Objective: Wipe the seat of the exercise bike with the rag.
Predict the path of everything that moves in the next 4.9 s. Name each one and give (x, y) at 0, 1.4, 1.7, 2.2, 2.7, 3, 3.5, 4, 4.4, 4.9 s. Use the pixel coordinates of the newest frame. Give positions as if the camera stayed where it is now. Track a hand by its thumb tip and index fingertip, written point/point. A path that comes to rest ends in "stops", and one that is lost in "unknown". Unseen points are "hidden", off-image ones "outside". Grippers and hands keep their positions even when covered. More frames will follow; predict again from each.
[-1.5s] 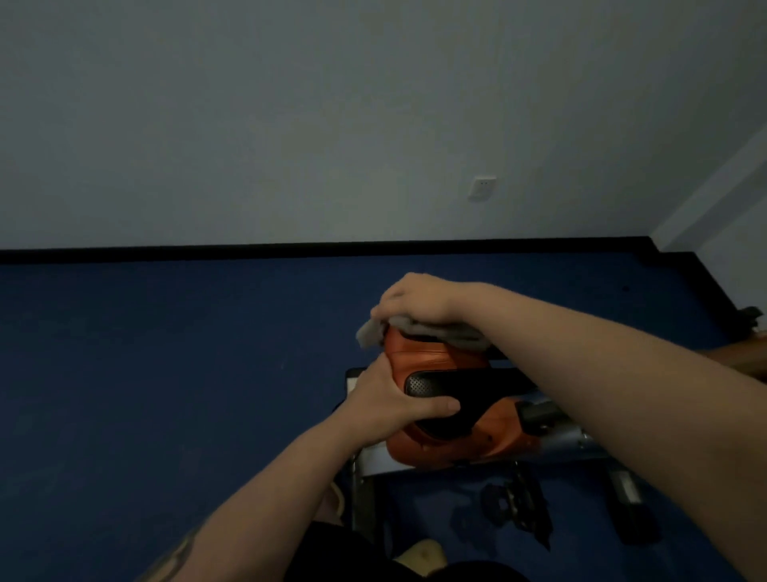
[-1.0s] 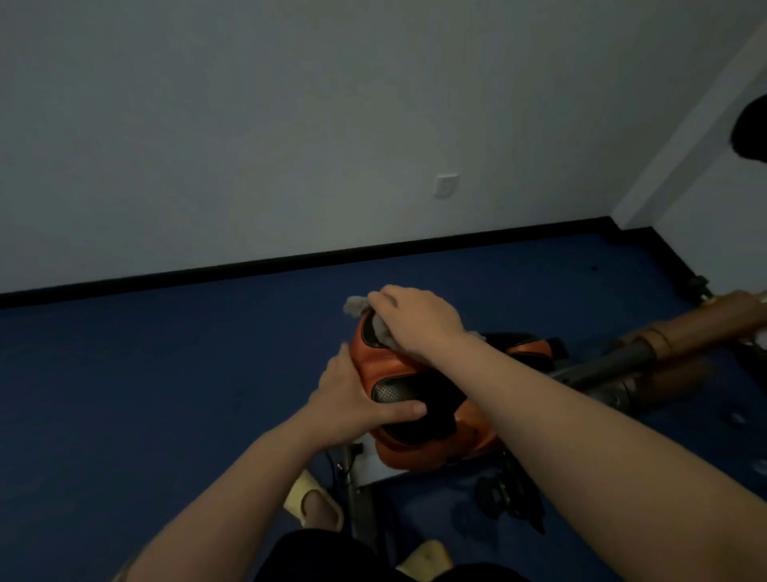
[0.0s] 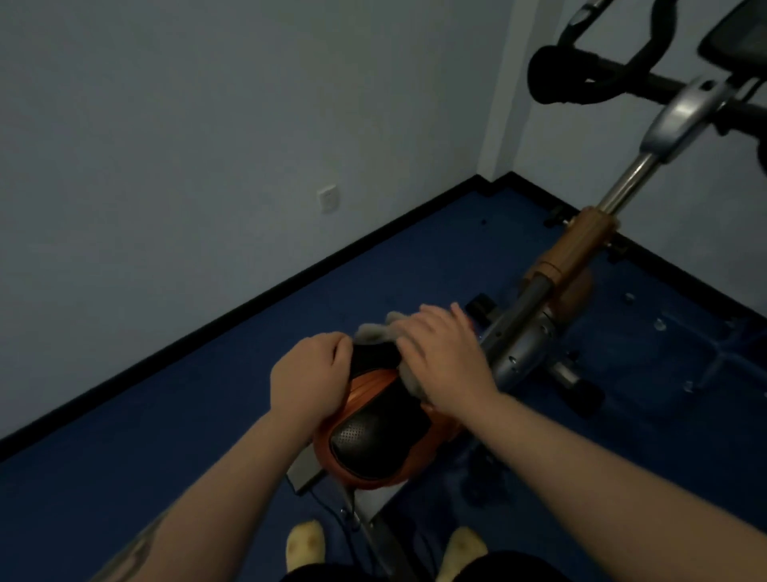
gray rag: (398, 343) (392, 369) (365, 380) (383, 391) (405, 381) (386, 405) (384, 394) (402, 370) (391, 336) (352, 354)
left hand: (342, 334)/(348, 354) (340, 335)/(366, 337) (339, 337)/(364, 339) (341, 335)/(365, 339) (344, 338)/(364, 339) (341, 338)/(364, 339) (344, 339)/(365, 339) (348, 341)/(366, 340) (338, 337)/(356, 342) (332, 338)/(345, 351)
right hand: (407, 336)/(399, 331) (370, 375)/(411, 364) (322, 400)/(378, 378) (370, 403)/(420, 393) (405, 389)/(419, 398) (370, 419)/(413, 407) (365, 403)/(419, 398) (390, 369)/(444, 360) (395, 312)/(408, 319) (354, 330)/(368, 351)

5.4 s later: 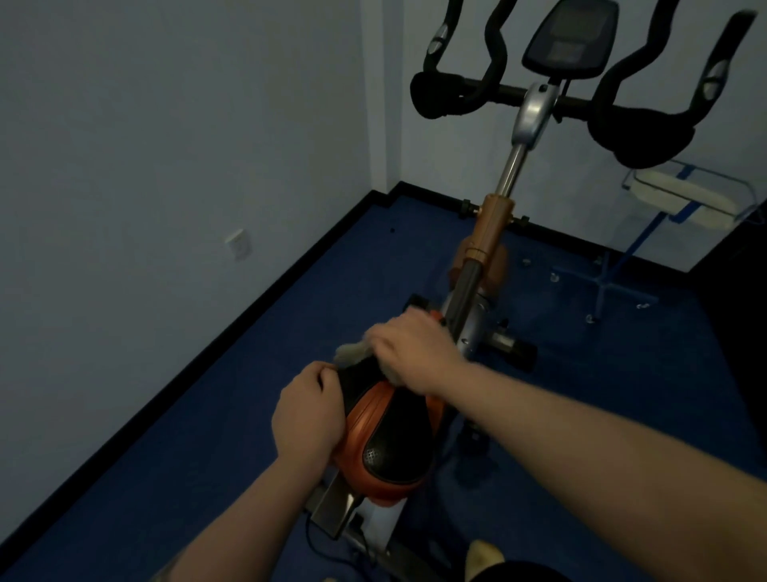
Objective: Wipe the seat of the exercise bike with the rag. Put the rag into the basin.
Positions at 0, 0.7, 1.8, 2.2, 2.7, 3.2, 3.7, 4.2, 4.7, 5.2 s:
gray rag: (360, 350) (413, 325) (389, 440) (386, 415) (556, 544) outside outside outside outside outside
left hand: (321, 369)/(338, 373) (321, 369)/(339, 364) (275, 357)/(311, 358) (343, 385)/(359, 372) (522, 484)/(522, 488) outside outside outside outside outside
right hand: (378, 328)/(368, 331) (401, 340)/(431, 310) (293, 396)/(304, 374) (385, 418)/(381, 384) (552, 506)/(531, 477) outside outside outside outside outside

